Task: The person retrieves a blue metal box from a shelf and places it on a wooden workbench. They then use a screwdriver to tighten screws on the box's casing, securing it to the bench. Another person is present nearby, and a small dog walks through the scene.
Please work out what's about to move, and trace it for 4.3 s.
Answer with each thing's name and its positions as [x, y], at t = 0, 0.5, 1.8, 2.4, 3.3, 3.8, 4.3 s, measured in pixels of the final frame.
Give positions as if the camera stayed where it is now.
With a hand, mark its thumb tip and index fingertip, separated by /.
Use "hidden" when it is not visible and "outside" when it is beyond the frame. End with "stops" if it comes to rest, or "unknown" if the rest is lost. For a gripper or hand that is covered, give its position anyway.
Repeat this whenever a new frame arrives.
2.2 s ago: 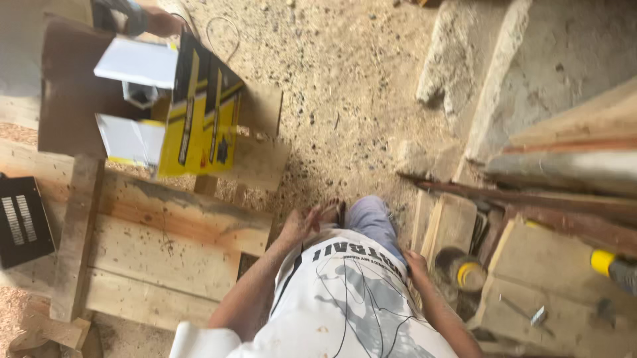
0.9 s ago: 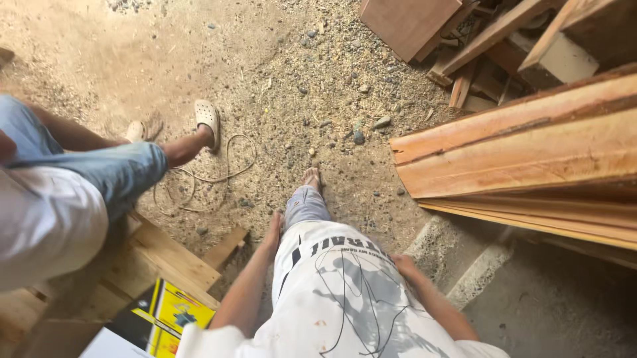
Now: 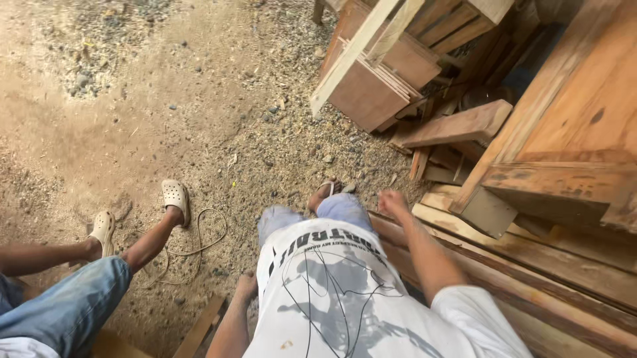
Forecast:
left hand: [265, 259]/[262, 258] [303, 111]/[305, 109] [406, 103]/[402, 109] [382, 111]/[379, 117] [387, 106]/[383, 112] [367, 108]/[366, 116] [370, 108]/[369, 115]
right hand: [378, 189]/[378, 193] [388, 37]/[393, 43] [521, 61]/[516, 58] [534, 67]/[530, 63] [530, 50]/[523, 53] [532, 65]/[526, 72] [524, 53]/[518, 63]

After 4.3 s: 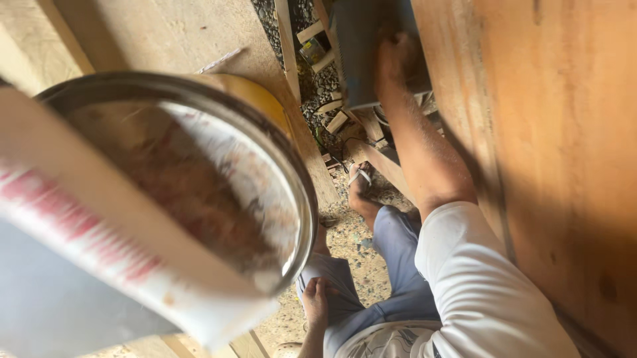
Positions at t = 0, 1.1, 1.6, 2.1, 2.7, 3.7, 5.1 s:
blue metal box with handle and cord: [376, 55] [384, 121] [381, 127] [377, 123] [381, 125] [381, 150] [366, 216]
left hand: [321, 279]/[328, 282] [379, 195]/[379, 197] [356, 231]/[353, 231] [322, 201]/[321, 206] [314, 195]/[304, 194] [325, 187]/[332, 195] [356, 256]/[363, 274]
right hand: [385, 29]/[391, 35] [398, 107]/[396, 124] [395, 123]/[405, 144] [387, 119]/[397, 133] [389, 124]/[399, 138] [379, 150]/[387, 166] [367, 215]/[377, 228]

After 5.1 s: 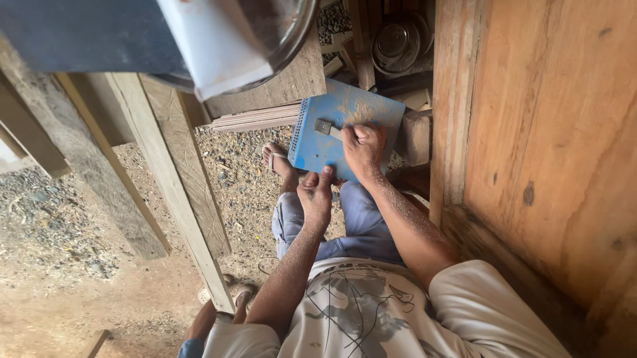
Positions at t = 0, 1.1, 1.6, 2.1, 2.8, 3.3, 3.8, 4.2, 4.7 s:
blue metal box with handle and cord: [345, 132] [344, 148] [330, 178] [293, 250] outside outside outside outside outside
left hand: [328, 169]/[330, 187] [336, 179]/[336, 198] [311, 205]/[310, 217] [286, 288]/[294, 293] outside outside outside outside outside
right hand: [347, 129]/[353, 144] [354, 133]/[358, 145] [321, 162]/[326, 171] [278, 271]/[288, 264] outside outside outside outside outside

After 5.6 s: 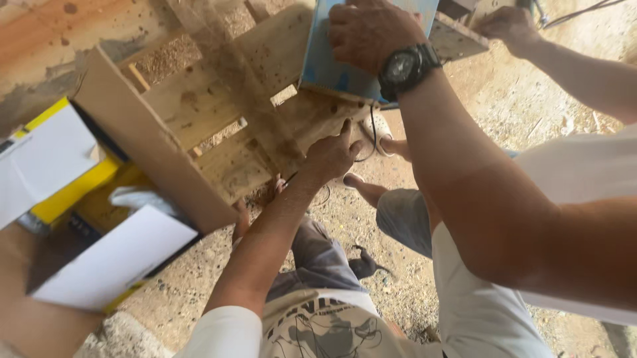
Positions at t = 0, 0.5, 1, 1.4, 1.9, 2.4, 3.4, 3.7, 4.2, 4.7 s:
blue metal box with handle and cord: [358, 50] [343, 56] [283, 153] stops
left hand: [360, 141]/[344, 116] [363, 133]/[351, 101] [355, 141]/[347, 110] [336, 188]/[321, 147] [212, 295]/[212, 289] [213, 335]/[203, 310] [226, 300]/[221, 292] [204, 324]/[198, 318] outside/[184, 350] outside
right hand: [353, 45]/[346, 45] [352, 39]/[348, 34] [403, 146]/[411, 136] [316, 309]/[318, 312] [309, 271]/[307, 267] [302, 308]/[304, 307] [327, 315]/[324, 314] [322, 317]/[319, 315] [269, 327]/[269, 318] [62, 350]/[77, 340]

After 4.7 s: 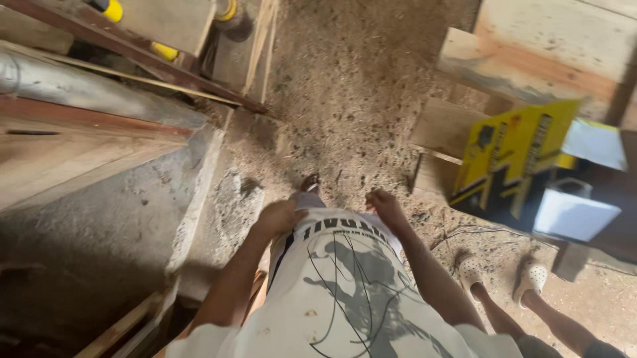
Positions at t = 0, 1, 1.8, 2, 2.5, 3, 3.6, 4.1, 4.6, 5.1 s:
left hand: [308, 209]/[299, 193] outside outside/[550, 7] [531, 116]/[511, 110] [490, 265]/[484, 251] [476, 277]/[466, 269] [416, 266]/[413, 261] [432, 278]/[426, 273] [503, 336]/[500, 331] outside
right hand: [369, 195]/[367, 198] [453, 30]/[448, 37] [382, 159]/[376, 157] [368, 198]/[362, 194] [394, 258]/[385, 257] [428, 312]/[420, 307] outside outside outside [516, 355]/[506, 348]

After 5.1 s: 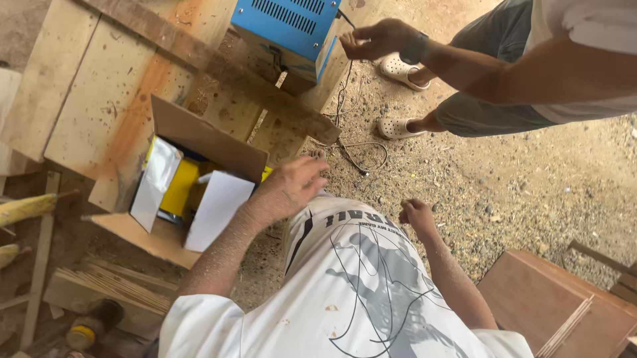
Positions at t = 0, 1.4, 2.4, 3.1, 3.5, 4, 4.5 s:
left hand: [325, 181]/[326, 167] [393, 226]/[387, 217] [317, 260]/[315, 256] [270, 246]/[257, 240] [257, 241]/[261, 238] [318, 208]/[322, 199] [323, 72]/[319, 66]
right hand: [403, 202]/[399, 204] [439, 217]/[434, 217] [438, 208]/[434, 209] [382, 197]/[381, 198] [296, 178]/[295, 175] [362, 63]/[366, 56] outside

